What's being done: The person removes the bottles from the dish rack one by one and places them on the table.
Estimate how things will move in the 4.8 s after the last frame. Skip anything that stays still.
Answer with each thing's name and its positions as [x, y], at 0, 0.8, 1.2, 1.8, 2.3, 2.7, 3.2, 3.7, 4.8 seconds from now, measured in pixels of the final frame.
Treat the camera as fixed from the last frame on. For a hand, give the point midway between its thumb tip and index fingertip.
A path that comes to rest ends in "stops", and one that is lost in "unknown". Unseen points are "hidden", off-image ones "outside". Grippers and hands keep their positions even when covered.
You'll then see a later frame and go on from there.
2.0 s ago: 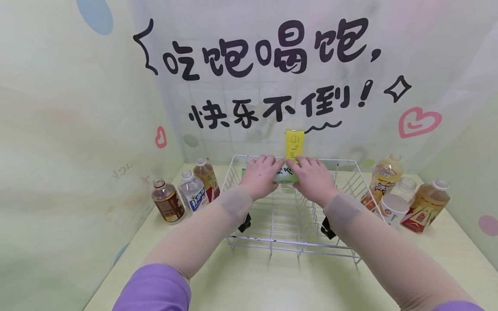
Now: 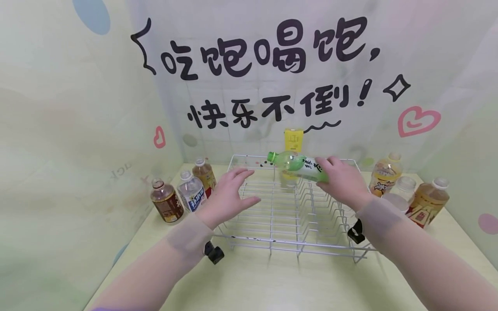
green tea bottle: [306, 168] [344, 167] [377, 169] [434, 183] [450, 208] [444, 218] [434, 217] stops
left hand: [250, 183] [219, 212] [219, 222] [219, 222] unknown
right hand: [309, 171] [346, 177] [373, 178] [414, 194] [431, 215] [431, 226] [425, 225] [424, 225] [451, 193]

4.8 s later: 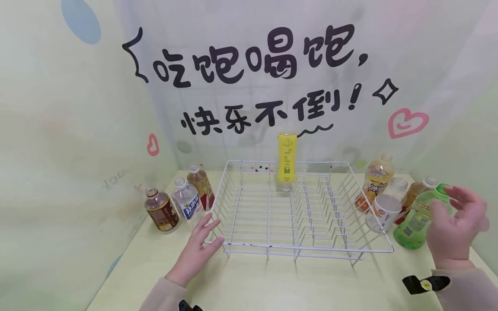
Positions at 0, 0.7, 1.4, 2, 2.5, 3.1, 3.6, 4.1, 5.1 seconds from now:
right hand: [439, 192] [320, 151] [291, 161] [285, 164] [282, 166] [279, 167] [279, 161] [282, 159] [293, 170]

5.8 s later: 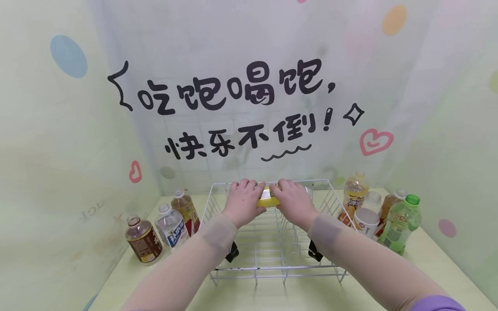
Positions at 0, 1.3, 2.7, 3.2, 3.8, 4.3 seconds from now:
bright yellow label bottle: [269, 196] [260, 194] [196, 200] [168, 218] [161, 243] [157, 250]
left hand: [259, 196] [244, 196] [190, 205] [162, 224] [157, 248] [152, 255]
right hand: [267, 196] [270, 198] [336, 236] unknown

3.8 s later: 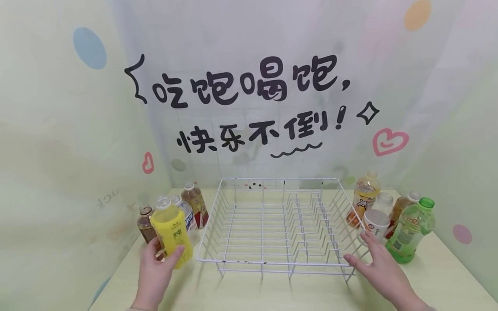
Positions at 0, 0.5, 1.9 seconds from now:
bright yellow label bottle: [172, 233] [167, 240] [162, 237]
left hand: [167, 238] [163, 244] [158, 241]

